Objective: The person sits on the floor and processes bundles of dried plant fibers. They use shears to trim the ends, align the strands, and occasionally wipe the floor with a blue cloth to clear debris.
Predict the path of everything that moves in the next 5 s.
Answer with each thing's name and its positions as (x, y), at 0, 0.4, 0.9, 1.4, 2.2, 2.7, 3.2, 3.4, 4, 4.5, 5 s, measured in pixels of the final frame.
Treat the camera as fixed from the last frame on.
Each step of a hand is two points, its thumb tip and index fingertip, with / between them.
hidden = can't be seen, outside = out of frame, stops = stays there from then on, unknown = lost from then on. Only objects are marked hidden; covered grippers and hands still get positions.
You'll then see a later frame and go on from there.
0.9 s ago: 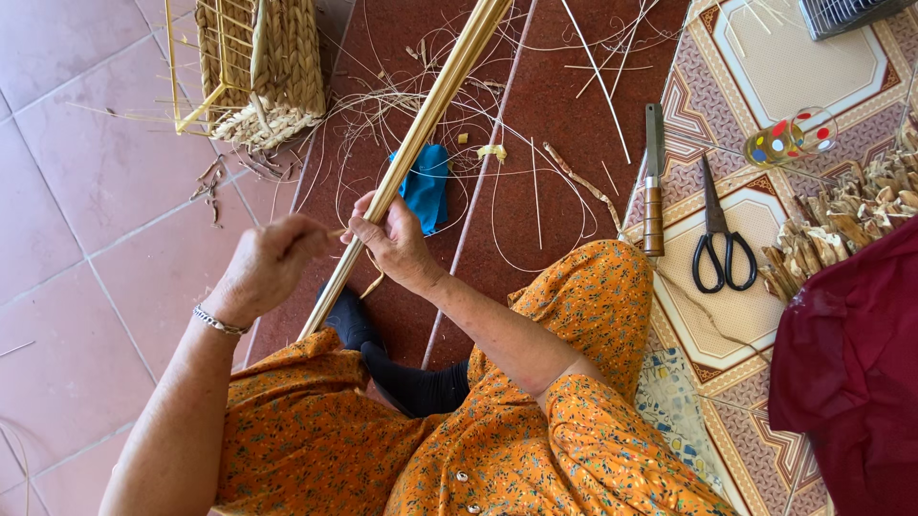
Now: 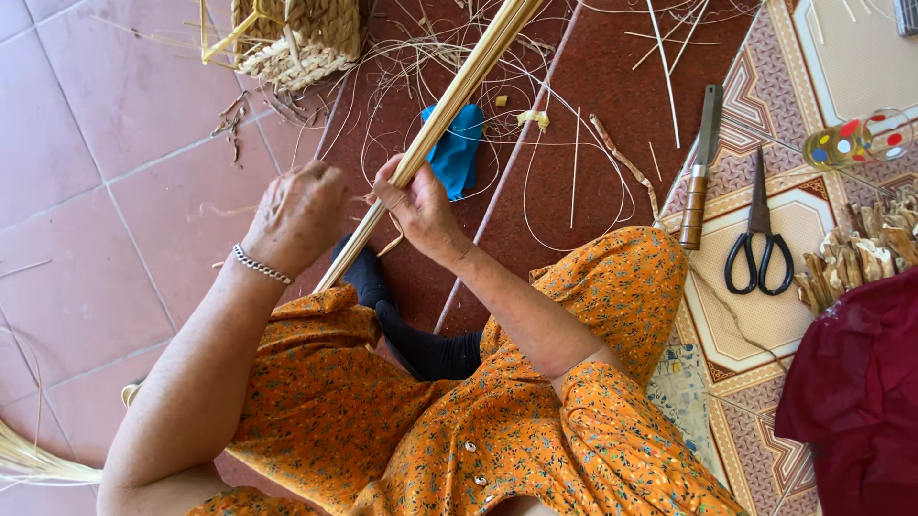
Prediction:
long bundle of pale straight reeds: (416, 151) (431, 141) (431, 147) (401, 131) (166, 261) (142, 289) (150, 215) stops
blue cloth: (455, 148) (455, 148) (455, 148) (455, 148) (437, 146) (475, 158) (552, 180) (610, 198) (794, 271) (768, 314) (804, 277)
short curled tan fiber strip: (393, 238) (393, 238) (393, 238) (393, 238) (393, 238) (393, 238) (393, 238) (393, 238) (396, 211) (397, 107) (505, 129)
left hand: (346, 190)/(340, 192) (356, 155)/(352, 156) (377, 174)/(375, 179) (372, 183)/(374, 178) (209, 342)/(211, 342) (267, 363)/(267, 362) (208, 367)/(201, 363) (136, 317)/(124, 304) (401, 243)/(392, 236) (383, 141)/(373, 138) (429, 143)/(434, 133)
right hand: (378, 184)/(381, 174) (404, 168)/(389, 171) (402, 175)/(383, 171) (397, 145)/(375, 138) (466, 136)/(453, 135) unknown

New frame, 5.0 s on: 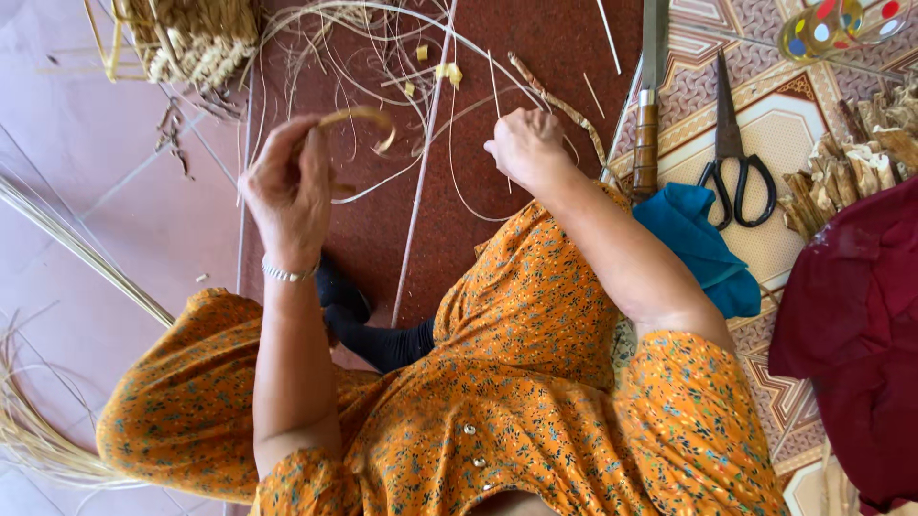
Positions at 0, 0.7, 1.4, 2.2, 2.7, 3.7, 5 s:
short curled tan fiber strip: (361, 118) (363, 148) (387, 161) (368, 173) (335, 169) (269, 177) (16, 40)
long twisted brown fiber strip: (567, 109) (567, 109) (567, 109) (543, 95) (448, 119) (407, 67) (256, 86)
bunch of thin pale reed offcuts: (608, 36) outside outside outside stops
tangle of thin curly fiber strands: (359, 64) (359, 64) (359, 64) (359, 64) (345, 68) (345, 82) (351, 68)
left hand: (317, 137)/(321, 123) (343, 164)/(344, 152) (367, 174)/(365, 162) (350, 170)/(347, 170) (317, 169)/(315, 169) (237, 179)/(240, 175) outside
right hand: (492, 145)/(514, 146) (597, 4)/outside outside (553, 133)/(576, 107) (425, 64)/(432, 68) (446, 103)/(452, 106) (432, 133)/(445, 111)

